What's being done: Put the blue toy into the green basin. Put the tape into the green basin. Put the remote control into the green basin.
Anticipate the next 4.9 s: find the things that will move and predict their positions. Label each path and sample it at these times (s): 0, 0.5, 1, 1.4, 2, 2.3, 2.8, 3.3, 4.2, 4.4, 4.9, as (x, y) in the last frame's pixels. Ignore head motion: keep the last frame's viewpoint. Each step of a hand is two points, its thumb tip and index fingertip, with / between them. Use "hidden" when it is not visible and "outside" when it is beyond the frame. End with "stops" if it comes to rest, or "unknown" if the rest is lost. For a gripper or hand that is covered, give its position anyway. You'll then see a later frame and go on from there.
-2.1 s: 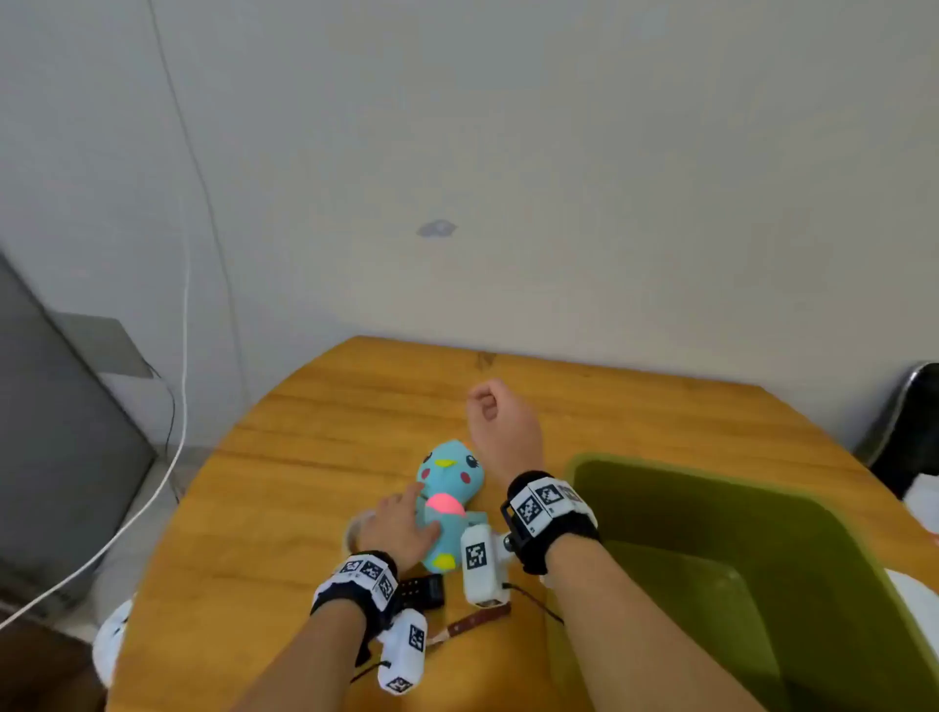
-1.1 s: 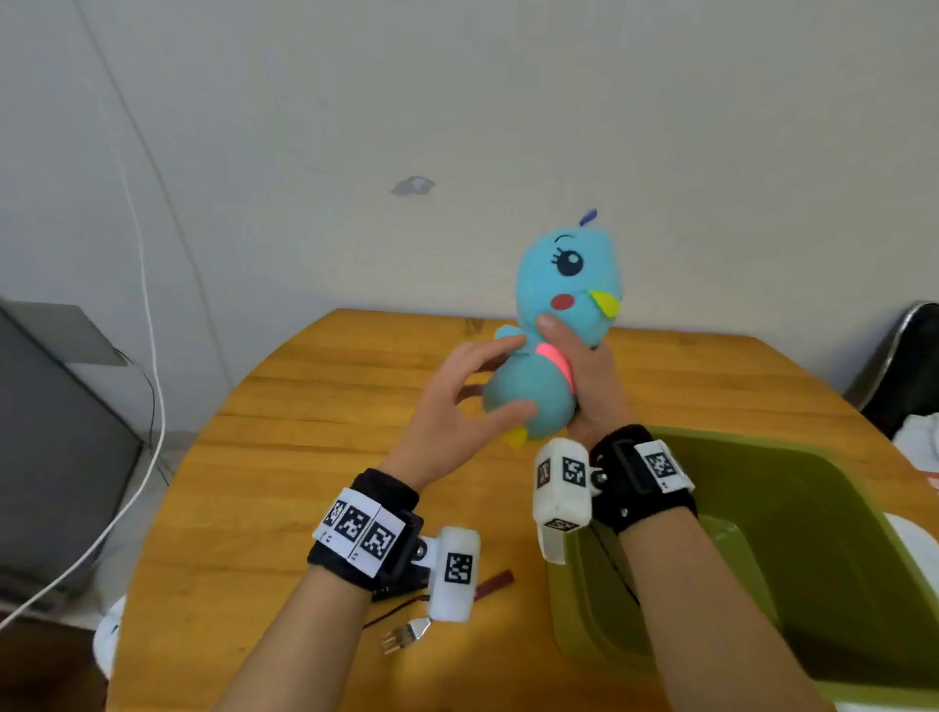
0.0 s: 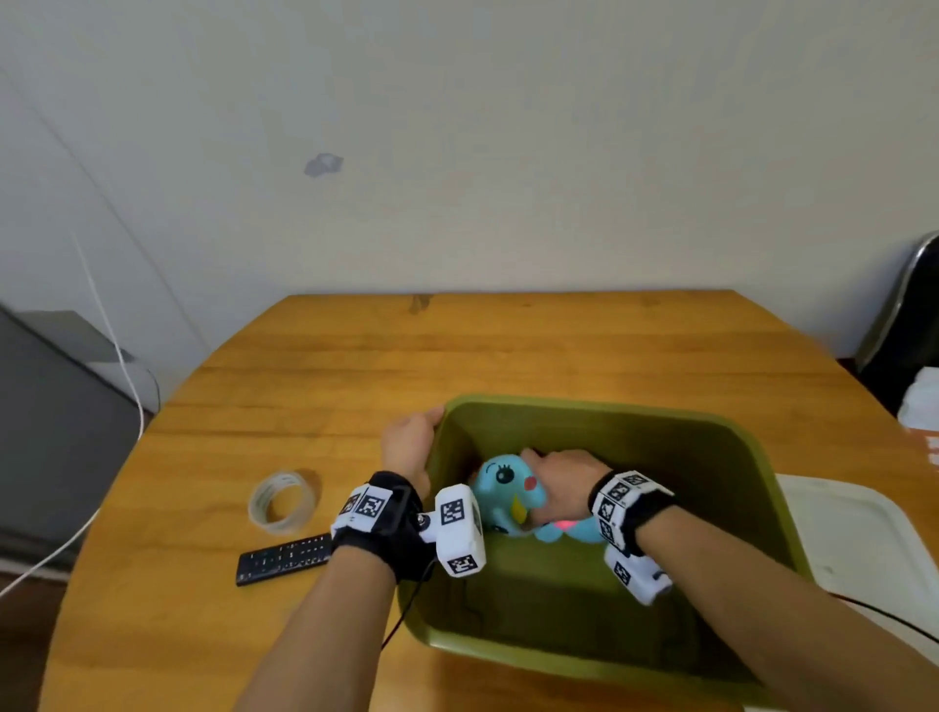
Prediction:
blue plush bird toy: (531, 502) (513, 509) (531, 507) stops
roll of clear tape: (280, 501) (280, 501) (280, 501) (296, 506) (376, 380) (459, 380) (598, 504) (611, 515) (634, 533) hidden hidden
left hand: (448, 414)/(453, 421) (446, 413)/(450, 420) (342, 427)/(352, 422) (315, 474)/(271, 466) (359, 351)/(371, 359) (422, 330)/(444, 358) (457, 411)/(459, 417) (453, 414)/(455, 409) (450, 406)/(460, 413) (393, 411)/(406, 408) (345, 554)/(332, 521)
right hand: (522, 532)/(533, 472) (502, 534)/(527, 481) (479, 399)/(512, 434) (426, 377)/(447, 417) (378, 370)/(403, 322) (448, 362)/(453, 328) (588, 534)/(586, 479) (653, 514)/(641, 464) (634, 535)/(643, 512) (604, 475)/(620, 463) (520, 430)/(542, 426)

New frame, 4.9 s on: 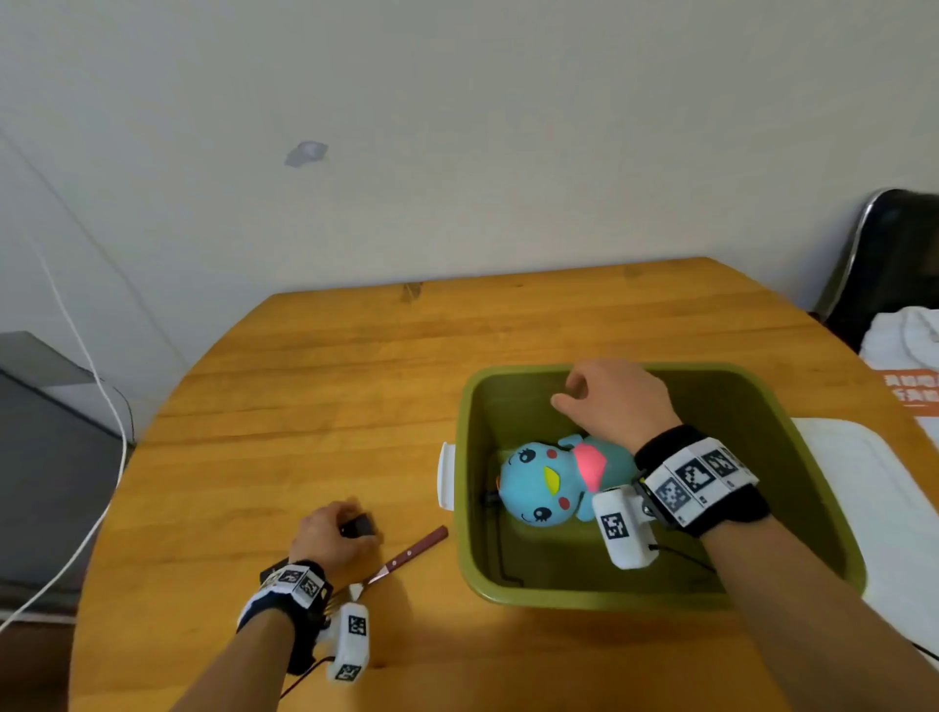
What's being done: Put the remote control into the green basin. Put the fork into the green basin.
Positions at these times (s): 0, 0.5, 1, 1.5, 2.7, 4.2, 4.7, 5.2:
black remote control: (326, 545) (310, 517) (438, 381) (583, 510) (573, 563) stops
fork with wooden handle: (389, 567) (389, 567) (389, 567) hidden hidden (384, 415) (537, 303) (637, 468)
left hand: (377, 541)/(357, 512) (326, 464)/(314, 459) (405, 344)/(383, 354) (477, 393)/(486, 409) (469, 395)/(469, 403) (392, 414)/(390, 416) (528, 281)/(511, 282) (485, 373)/(482, 369)
right hand: (552, 393)/(569, 389) (524, 387)/(529, 395) (451, 411)/(440, 332) (601, 527)/(589, 497) (578, 523)/(551, 530) (536, 394)/(525, 381) (532, 330)/(517, 324) (589, 457)/(614, 476)

